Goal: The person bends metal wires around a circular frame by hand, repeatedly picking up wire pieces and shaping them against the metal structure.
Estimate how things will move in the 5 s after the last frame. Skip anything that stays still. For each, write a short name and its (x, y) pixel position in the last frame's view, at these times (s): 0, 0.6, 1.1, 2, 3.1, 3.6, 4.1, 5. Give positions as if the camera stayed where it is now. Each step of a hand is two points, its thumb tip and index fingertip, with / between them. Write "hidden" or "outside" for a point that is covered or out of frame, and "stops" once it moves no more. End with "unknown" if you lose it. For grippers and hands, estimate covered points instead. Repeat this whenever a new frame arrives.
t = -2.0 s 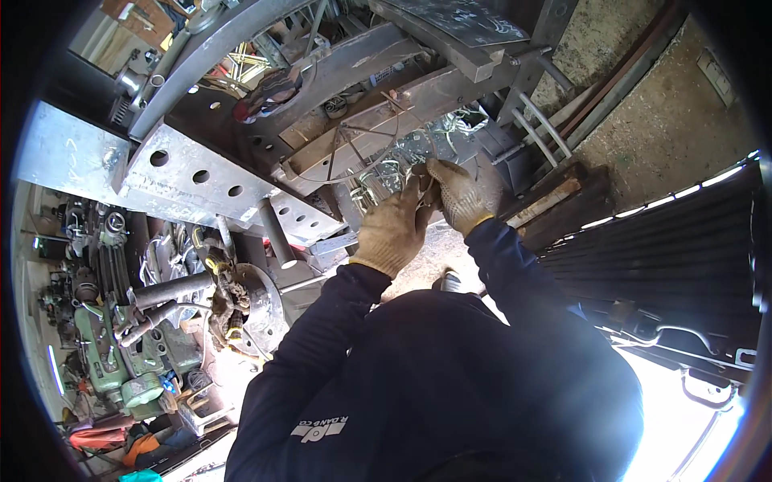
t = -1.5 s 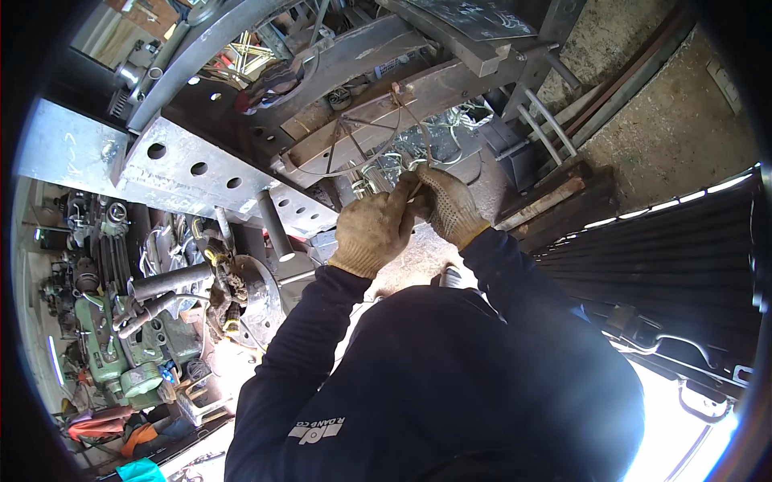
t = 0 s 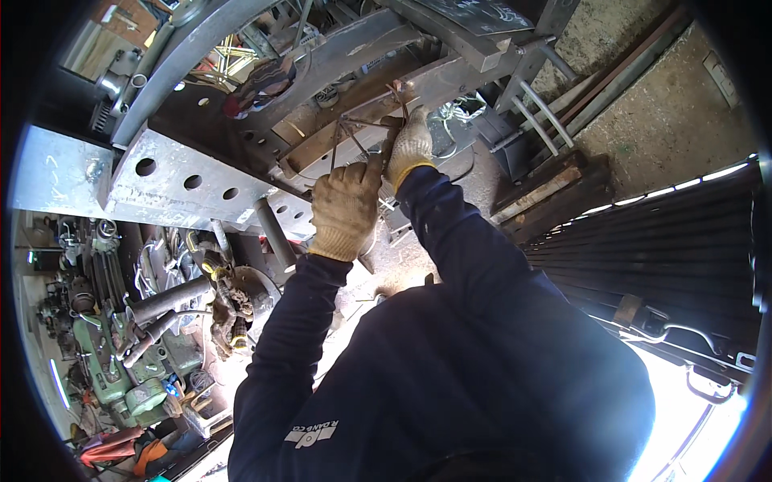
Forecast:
thin metal wire rod: (405, 120) (405, 120) (404, 119) (403, 121) (272, 353) hidden hidden hidden
left hand: (373, 185)/(375, 156) (385, 173)/(387, 152) (391, 166)/(388, 149) (387, 163)/(390, 142) (264, 369)/(262, 356) (264, 360)/(262, 356) (224, 344)/(222, 347) (381, 265)/(379, 268)
right hand: (426, 109)/(387, 120) (412, 120)/(386, 121) (412, 122)/(389, 124) (412, 118)/(390, 124) (297, 272)/(290, 262) (333, 279)/(335, 272) (433, 270)/(424, 258) (484, 271)/(486, 278)

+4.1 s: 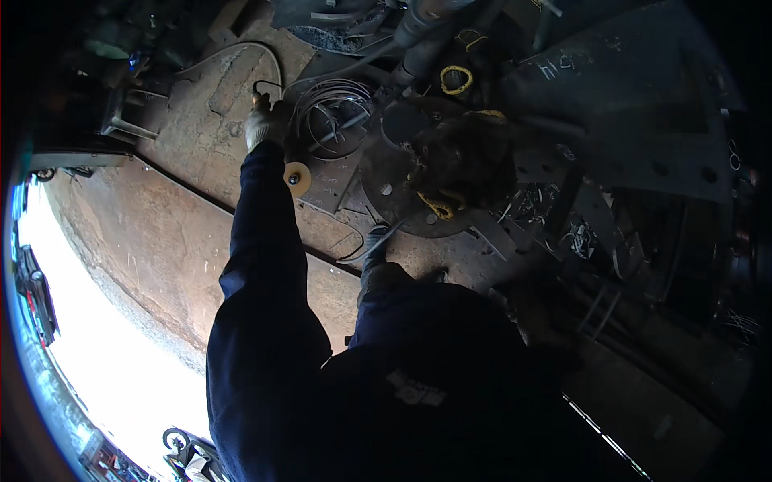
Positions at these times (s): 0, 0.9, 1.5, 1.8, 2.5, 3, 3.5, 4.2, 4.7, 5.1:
thin metal wire rod: hidden hidden hidden hidden (470, 205) (462, 204) (468, 206) (464, 207) (468, 265) (589, 303)
left hand: (280, 101)/(266, 96) (445, 232)/(438, 230) (472, 212)/(465, 205) (471, 209)/(463, 202) (464, 222)/(460, 226) (455, 221)/(452, 216) (460, 226)/(456, 231) (459, 228)/(450, 224) (444, 298)/(443, 298) (546, 336)/(549, 318)
right hand: (510, 309)/(511, 294) (494, 329)/(487, 332) (473, 360)/(466, 360) (473, 356)/(467, 356) (472, 346)/(465, 347) (471, 346)/(463, 350) (471, 343)/(464, 346) (487, 305)/(482, 310) (479, 312)/(476, 309) (571, 320)/(582, 309)

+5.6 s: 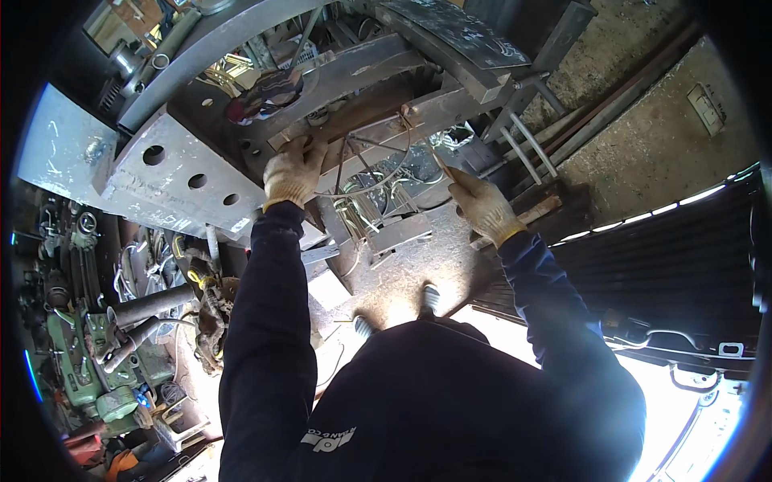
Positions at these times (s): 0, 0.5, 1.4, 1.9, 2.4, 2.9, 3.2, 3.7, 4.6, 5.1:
thin metal wire rod: (444, 169) (443, 170) (397, 202) (423, 188) (409, 173) (417, 167) (413, 154) (417, 151) (413, 148) (410, 137)
right hand: (454, 189)/(450, 173) (449, 182)/(441, 175) (409, 183)/(401, 178) (418, 167)/(412, 187) (408, 168)/(392, 171) (412, 161)/(402, 166) (417, 155)/(379, 163) (414, 149)/(388, 162) (409, 161)/(381, 166) (410, 147)/(391, 165)

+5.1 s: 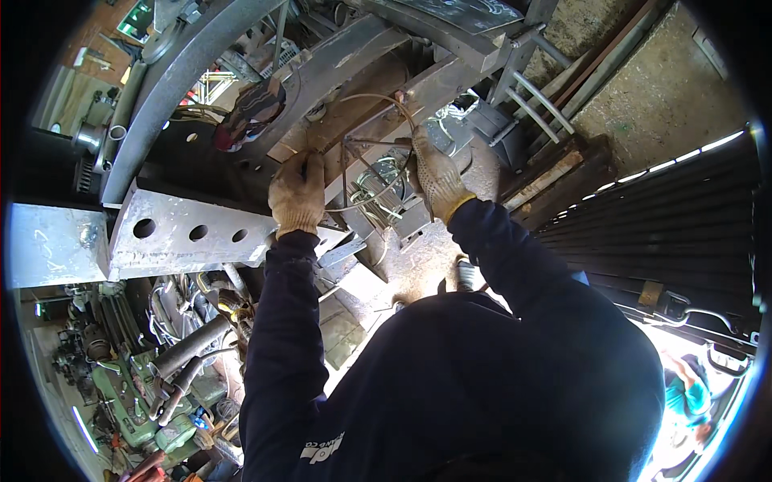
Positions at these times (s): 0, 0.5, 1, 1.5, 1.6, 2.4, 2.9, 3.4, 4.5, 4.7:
thin metal wire rod: (411, 123) (411, 122) (405, 114) (401, 108) (401, 111) (412, 163) (426, 160) (438, 158) (437, 150) (430, 142)
left hand: (314, 155)/(313, 157) (321, 158)/(318, 159) (314, 156)/(311, 160) (320, 156)/(316, 160) (320, 157)/(316, 160) (421, 198)/(411, 180) (440, 214)/(436, 182) (446, 225)/(432, 196) (447, 213)/(433, 196) (434, 214)/(424, 200)
right hand: (414, 135)/(398, 157) (419, 145)/(389, 155) (416, 137)/(397, 161) (419, 135)/(388, 153) (419, 136)/(390, 151) (404, 227)/(411, 192) (444, 195)/(440, 191) (446, 169)/(430, 180) (450, 127)/(419, 145) (438, 114)/(391, 138)

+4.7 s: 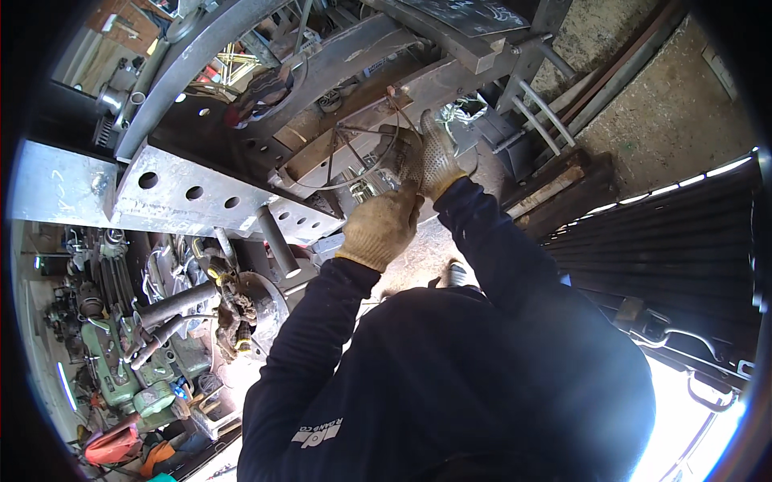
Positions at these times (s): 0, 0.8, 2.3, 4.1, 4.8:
thin metal wire rod: (417, 135) (401, 126) (399, 124) (259, 373) hidden
left hand: (412, 203)/(406, 189) (379, 188)/(378, 163) (381, 172)/(380, 151) (254, 396)/(249, 379) (266, 347)/(260, 341)
right hand: (429, 110)/(383, 129) (424, 111)/(383, 127) (402, 133)/(380, 133) (325, 234)/(316, 226) (426, 250)/(428, 248)

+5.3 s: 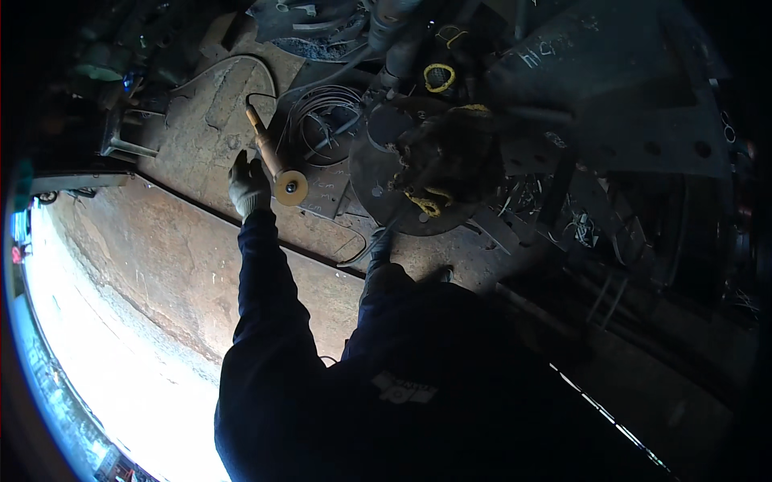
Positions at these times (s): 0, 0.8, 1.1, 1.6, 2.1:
thin metal wire rod: hidden hidden (469, 188) (453, 237) (593, 291)
left hand: (254, 159)/(244, 153) (441, 241)/(433, 241) (465, 207)/(456, 205) (434, 277)/(434, 277) (532, 316)/(536, 307)
right hand: (512, 307)/(508, 310) (491, 335)/(488, 339) (478, 358)/(471, 360) (486, 332)/(479, 333) (571, 299)/(579, 293)

